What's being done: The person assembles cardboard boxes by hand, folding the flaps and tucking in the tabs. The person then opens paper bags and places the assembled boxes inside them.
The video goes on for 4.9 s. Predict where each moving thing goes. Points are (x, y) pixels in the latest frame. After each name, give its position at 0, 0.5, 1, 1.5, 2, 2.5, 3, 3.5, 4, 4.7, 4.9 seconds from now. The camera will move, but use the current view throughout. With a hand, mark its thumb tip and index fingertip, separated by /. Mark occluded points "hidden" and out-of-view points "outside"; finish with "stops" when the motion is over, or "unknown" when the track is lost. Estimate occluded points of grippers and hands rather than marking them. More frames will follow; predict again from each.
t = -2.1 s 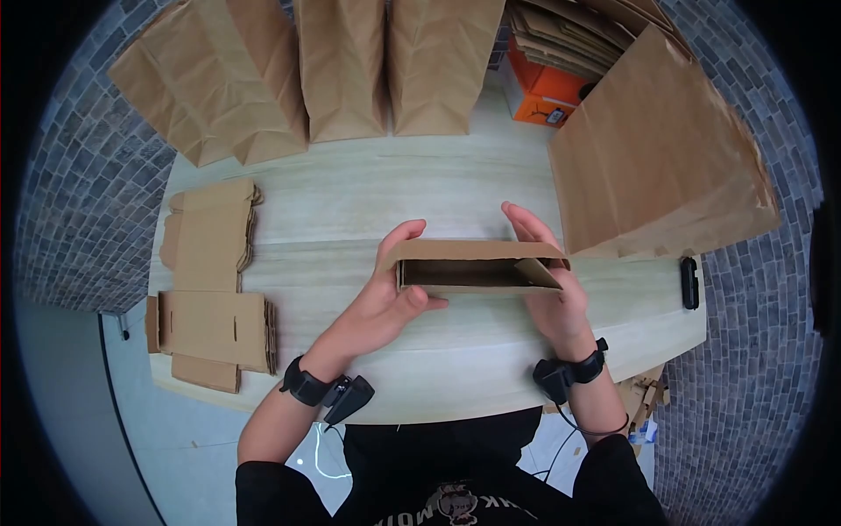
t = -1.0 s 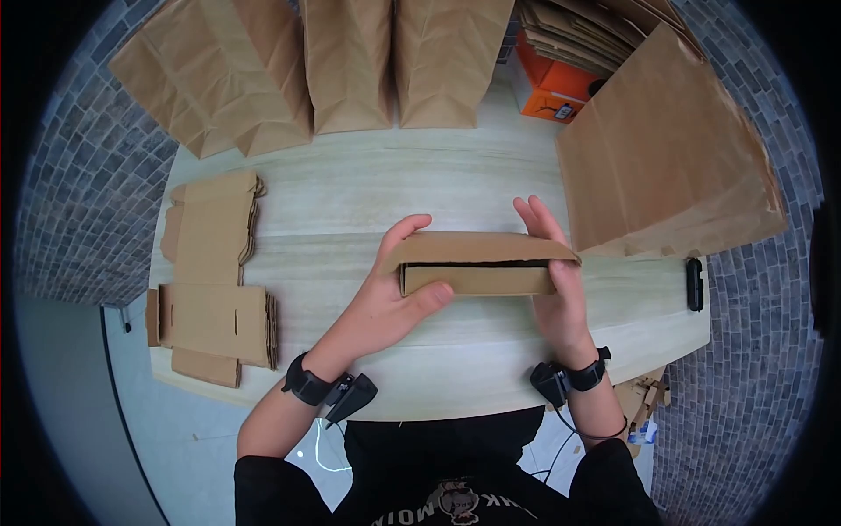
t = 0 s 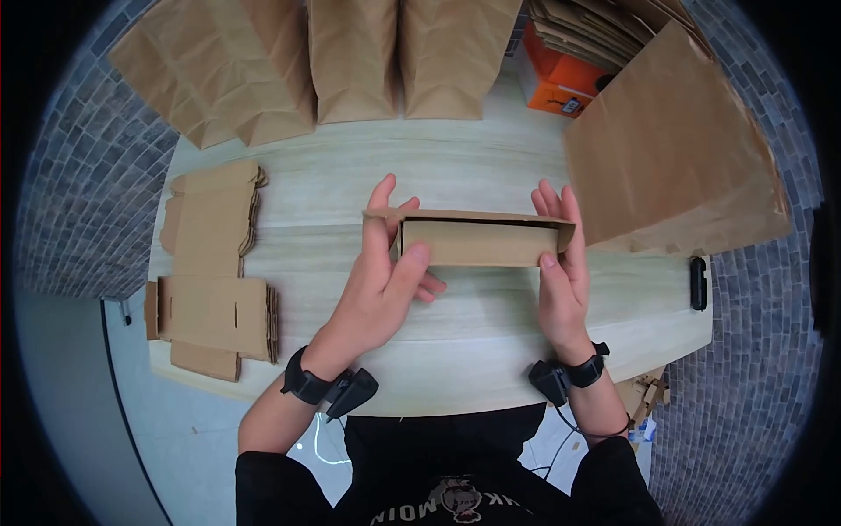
left hand: (419, 238)/(393, 184) (407, 234)/(391, 196) (425, 245)/(384, 173) (434, 251)/(374, 170) (439, 271)/(368, 170) (408, 249)/(362, 164) (390, 229)/(386, 214) (390, 231)/(383, 215) (389, 232)/(382, 218) (396, 236)/(386, 223) (397, 237)/(387, 224)
right hand: (547, 249)/(561, 186) (548, 245)/(554, 189) (533, 255)/(571, 187) (532, 261)/(569, 188) (529, 266)/(567, 189) (529, 264)/(547, 190) (535, 250)/(548, 189) (541, 247)/(552, 196) (534, 245)/(545, 239) (552, 234)/(557, 231) (552, 237)/(555, 231)

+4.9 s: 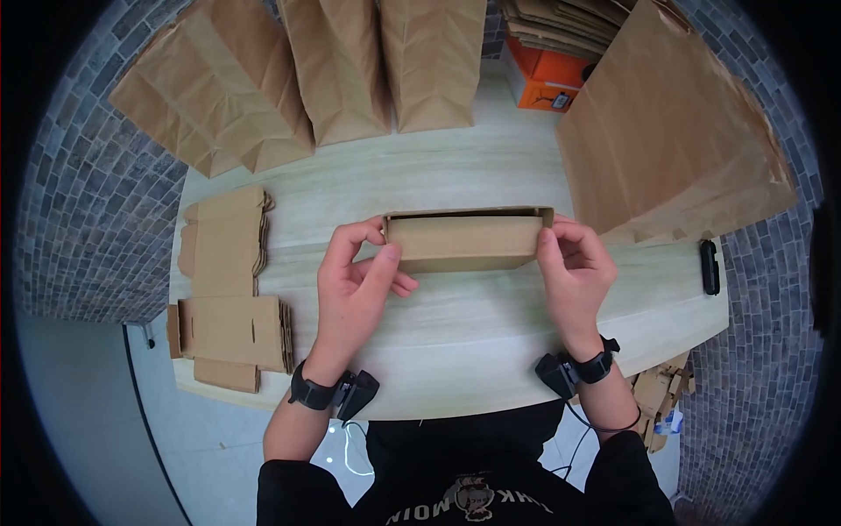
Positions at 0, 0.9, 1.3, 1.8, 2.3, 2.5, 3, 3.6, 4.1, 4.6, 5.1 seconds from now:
brown cardboard mailer box: (467, 239) (473, 243) (478, 244) (471, 243) (470, 245) (470, 243) (465, 243) (464, 231) (516, 170) (527, 154) (527, 154)
left hand: (390, 248)/(381, 237) (391, 257)/(397, 210) (393, 254)/(413, 219) (382, 248)/(407, 225) (400, 256)/(413, 227) (398, 245)/(411, 225) (392, 256)/(406, 239) (423, 266)/(395, 195) (414, 270)/(418, 231) (267, 339)/(276, 324) (174, 326)/(170, 325)
right hand: (542, 235)/(545, 229) (553, 234)/(554, 238) (560, 231)/(559, 209) (549, 248)/(541, 222) (544, 244)/(529, 209) (557, 235)/(529, 196) (591, 232)/(543, 185) (498, 300)/(512, 212) (501, 218)/(558, 175) (476, 240)/(482, 207) (459, 252)/(447, 250)

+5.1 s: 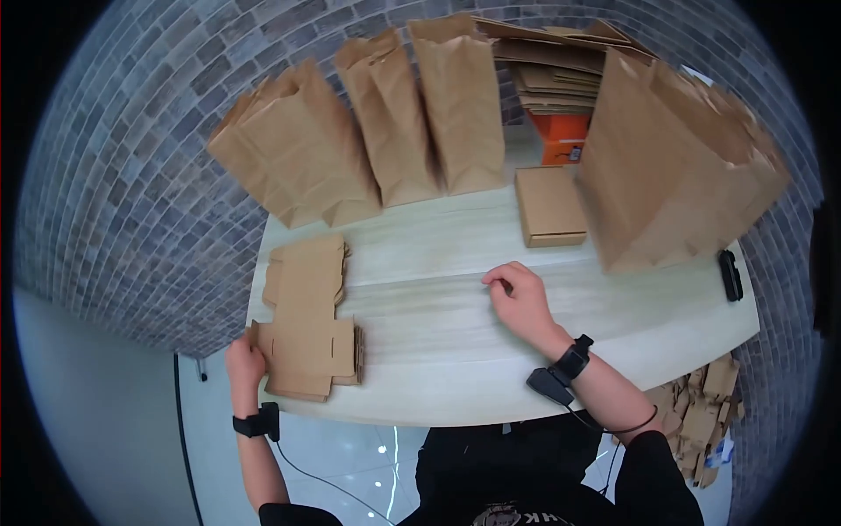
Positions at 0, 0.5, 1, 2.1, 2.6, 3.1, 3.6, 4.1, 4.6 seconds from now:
foldable brown cardboard mailer box: (305, 318) (295, 295) (439, 293) (477, 269) (483, 263) (491, 312) (487, 323) (486, 336) (465, 322)
left hand: (252, 342)/(248, 342) (221, 324)/(217, 284) (381, 303)/(384, 277) (436, 288)/(423, 256) (424, 290)/(423, 258) (419, 282)/(423, 273) (424, 285)/(434, 273) (441, 291)/(446, 286) (420, 282)/(422, 277)
right hand: (497, 282)/(488, 281) (465, 323)/(453, 318) (513, 277)/(480, 252) (517, 285)/(509, 246) (531, 270)/(529, 247) (531, 263)/(523, 228) (528, 246)/(512, 246) (500, 281)/(491, 274) (495, 354)/(482, 255)

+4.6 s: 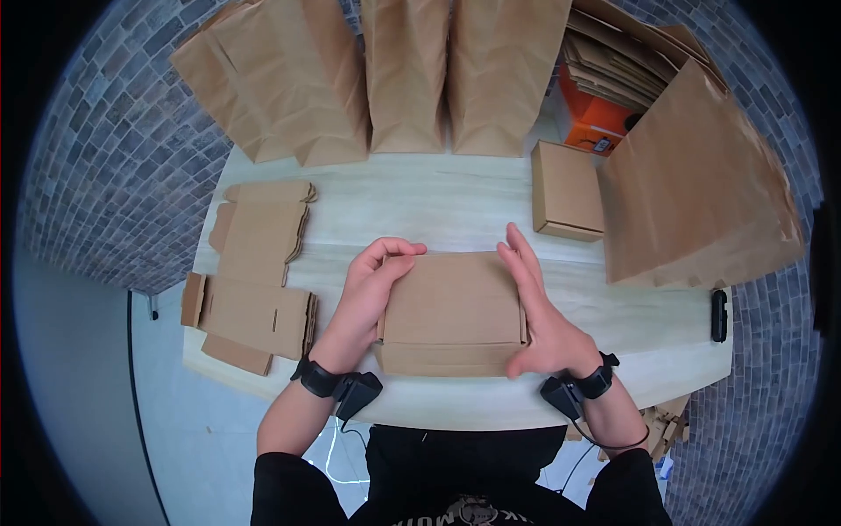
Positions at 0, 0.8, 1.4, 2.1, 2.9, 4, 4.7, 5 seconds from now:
foldable brown cardboard mailer box: (452, 310) (486, 279) (490, 281) (500, 277) (496, 272) (525, 252) (589, 175) (588, 173)
left hand: (410, 257)/(413, 251) (414, 264)/(432, 224) (430, 293)/(443, 226) (451, 302)/(447, 222) (429, 278)/(448, 235) (432, 270)/(395, 207) (433, 285)/(432, 237) (432, 284)/(432, 238)
right hand: (499, 371)/(502, 243) (532, 270)/(525, 248) (556, 266)/(557, 230) (561, 273)/(552, 238) (559, 281)/(541, 233) (555, 308)/(584, 257) (566, 213)/(563, 197) (563, 227)/(558, 206)

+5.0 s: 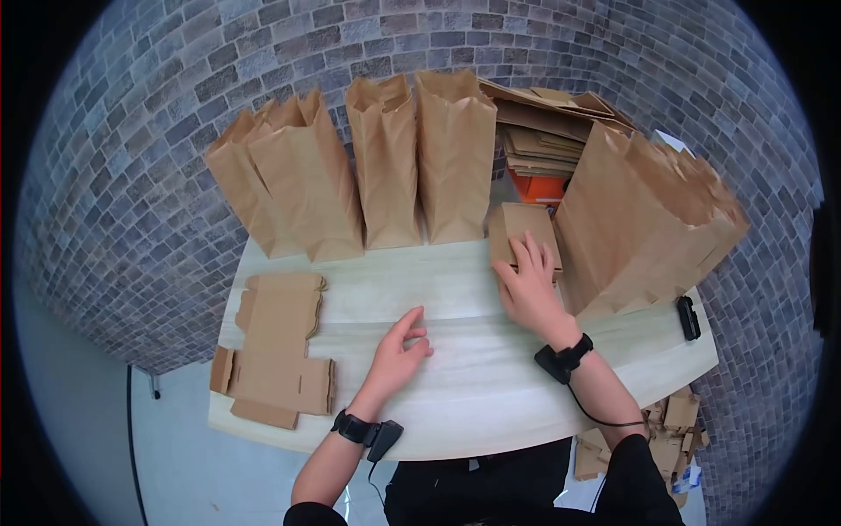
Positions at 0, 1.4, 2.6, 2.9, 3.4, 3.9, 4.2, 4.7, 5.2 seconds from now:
foldable brown cardboard mailer box: (530, 239) (546, 255) stops
brown paper bag: hidden (403, 265) outside (465, 466) (437, 456) (451, 337) (455, 373) (416, 332) (478, 354)
left hand: (425, 342)/(421, 309) (324, 351)/(316, 304) (131, 462)/(133, 454) (199, 503)/(190, 491) (236, 428)/(238, 447) (272, 262)/(277, 262) (416, 351)/(418, 328) (402, 388)/(417, 344) (456, 406)/(459, 351)
right hand: (515, 283)/(508, 269) (542, 384)/(514, 363) (760, 394)/(744, 392) (704, 446)/(707, 440) (627, 364)/(616, 391) (530, 209)/(557, 247) (502, 313)/(520, 336) (540, 436)/(561, 451) (565, 211)/(562, 264)

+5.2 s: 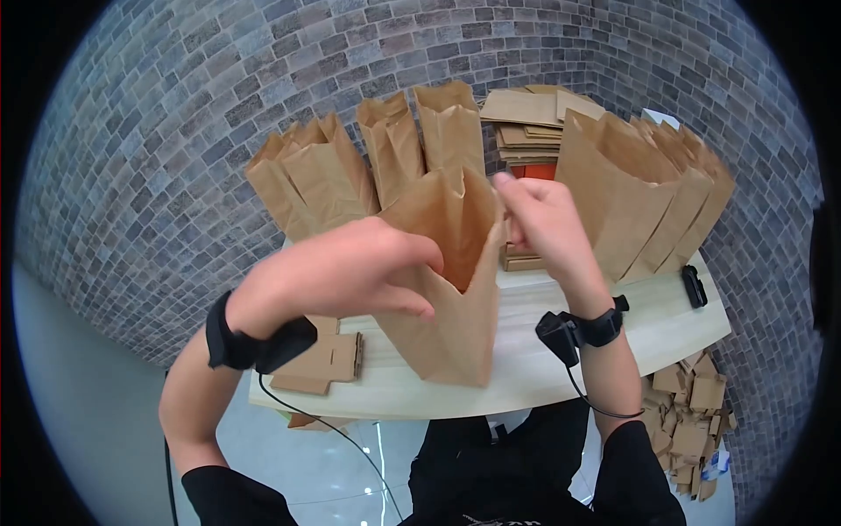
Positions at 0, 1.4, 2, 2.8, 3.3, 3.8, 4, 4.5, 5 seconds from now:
foldable brown cardboard mailer box: (519, 243) (528, 214) (426, 172) (348, 191) (354, 228) (380, 230) (386, 231) (374, 208) (418, 276)
brown paper bag: (444, 277) (390, 254) (412, 292) (458, 295) (439, 324) (444, 320) (445, 318) (437, 291) (412, 307)
left hand: (425, 309)/(430, 275) (380, 258)/(380, 236) (394, 170)/(393, 145) (301, 197)/(302, 150) (306, 234)/(289, 137) (302, 204)/(326, 152) (322, 220)/(329, 152) (350, 269)/(331, 179) (394, 294)/(421, 239)
right hand: (507, 178)/(512, 218) (526, 264)/(550, 216) (472, 243)/(507, 162) (472, 246)/(452, 235) (449, 257)/(431, 221) (459, 256)/(454, 219) (463, 255)/(457, 219) (470, 238)/(465, 223) (460, 228)/(449, 212)

